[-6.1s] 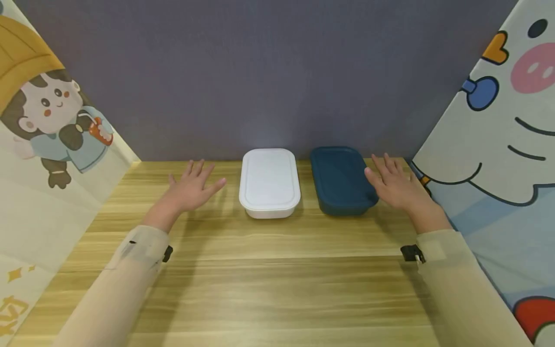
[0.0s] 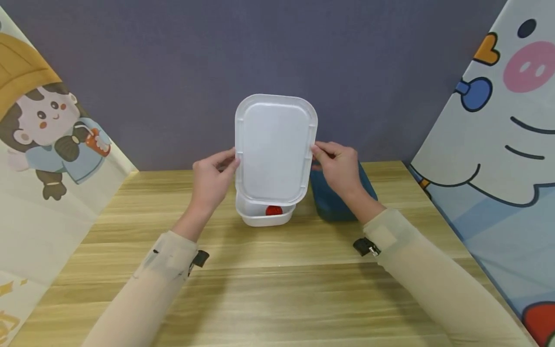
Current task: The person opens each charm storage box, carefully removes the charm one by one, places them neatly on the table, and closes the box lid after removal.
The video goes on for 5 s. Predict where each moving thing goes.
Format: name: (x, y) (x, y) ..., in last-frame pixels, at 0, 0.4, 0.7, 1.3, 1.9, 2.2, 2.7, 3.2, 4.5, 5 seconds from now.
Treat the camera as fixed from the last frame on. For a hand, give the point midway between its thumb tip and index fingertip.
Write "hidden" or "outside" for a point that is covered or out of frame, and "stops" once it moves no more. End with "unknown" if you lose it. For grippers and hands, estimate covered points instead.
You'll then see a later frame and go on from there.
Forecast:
white plastic lid: (275, 149) (266, 160) (256, 160) (222, 173) (199, 199) (193, 214) (196, 228) (200, 229) (201, 208) (201, 209)
left hand: (238, 154) (233, 159) (223, 163) (188, 176) (169, 201) (164, 215) (166, 227) (173, 244) (175, 231) unknown
right hand: (312, 145) (304, 151) (292, 157) (254, 181) (222, 213) (217, 227) (223, 250) (224, 249) (219, 235) (218, 228)

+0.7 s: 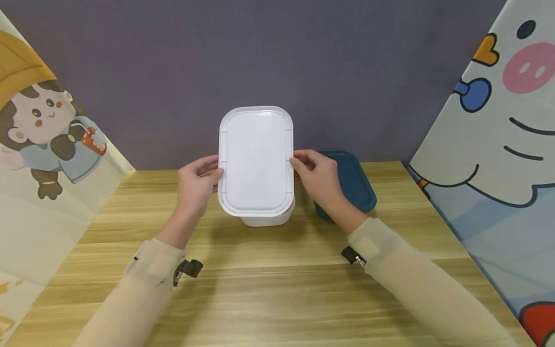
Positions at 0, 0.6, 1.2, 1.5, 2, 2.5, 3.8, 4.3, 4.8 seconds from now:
white plastic lid: (256, 160) (221, 173) (197, 198) (192, 214) (195, 228) (199, 229) (200, 208) stops
left hand: (222, 162) (187, 176) (167, 201) (162, 215) (164, 227) (171, 244) (173, 231) unknown
right hand: (292, 157) (253, 181) (221, 213) (216, 227) (222, 250) (223, 250) (218, 235) (217, 228) (215, 223)

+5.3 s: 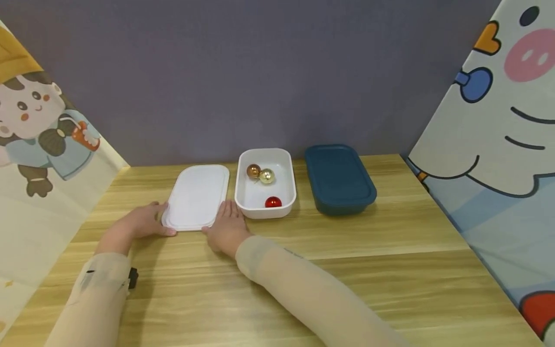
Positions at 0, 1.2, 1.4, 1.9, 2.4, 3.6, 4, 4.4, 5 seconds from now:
dark blue plastic lid: (339, 173) (339, 173) (339, 173) (339, 173) (339, 174) (346, 154) (344, 141) (335, 152) (327, 144)
left hand: (170, 219) (189, 201) (220, 178) (309, 165) (320, 176) (323, 148) (305, 137) (293, 142) (283, 147)
right hand: (212, 215) (321, 191) (349, 172) (372, 159) (369, 168) (380, 144) (385, 135) (379, 144) (368, 153)

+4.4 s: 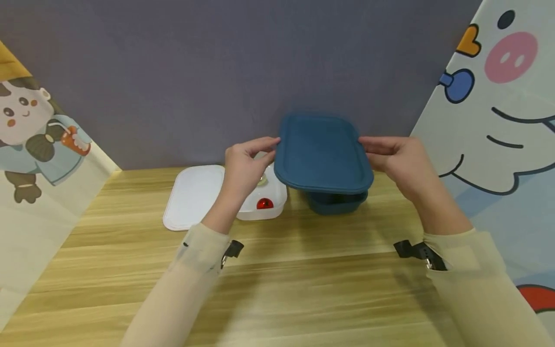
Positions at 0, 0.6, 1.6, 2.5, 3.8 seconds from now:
dark blue plastic lid: (323, 153) (314, 146) (294, 184) (279, 190) (189, 204)
left hand: (281, 144) (271, 149) (259, 179) (249, 183) (158, 199)
right hand: (365, 145) (354, 154) (338, 179) (319, 186) (226, 206)

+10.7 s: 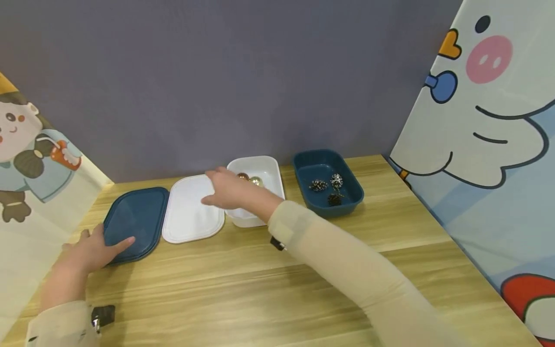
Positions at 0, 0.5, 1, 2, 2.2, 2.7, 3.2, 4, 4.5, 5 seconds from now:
shiny red ball ornament: hidden (263, 210) (263, 210) (262, 193) (267, 193) (265, 211) (262, 239) (262, 250) stops
left hand: (116, 231) (210, 198) (237, 201) stops
right hand: (204, 187) (249, 195) (260, 208) (260, 194) (263, 195) (263, 216) (259, 245) (262, 258) stops

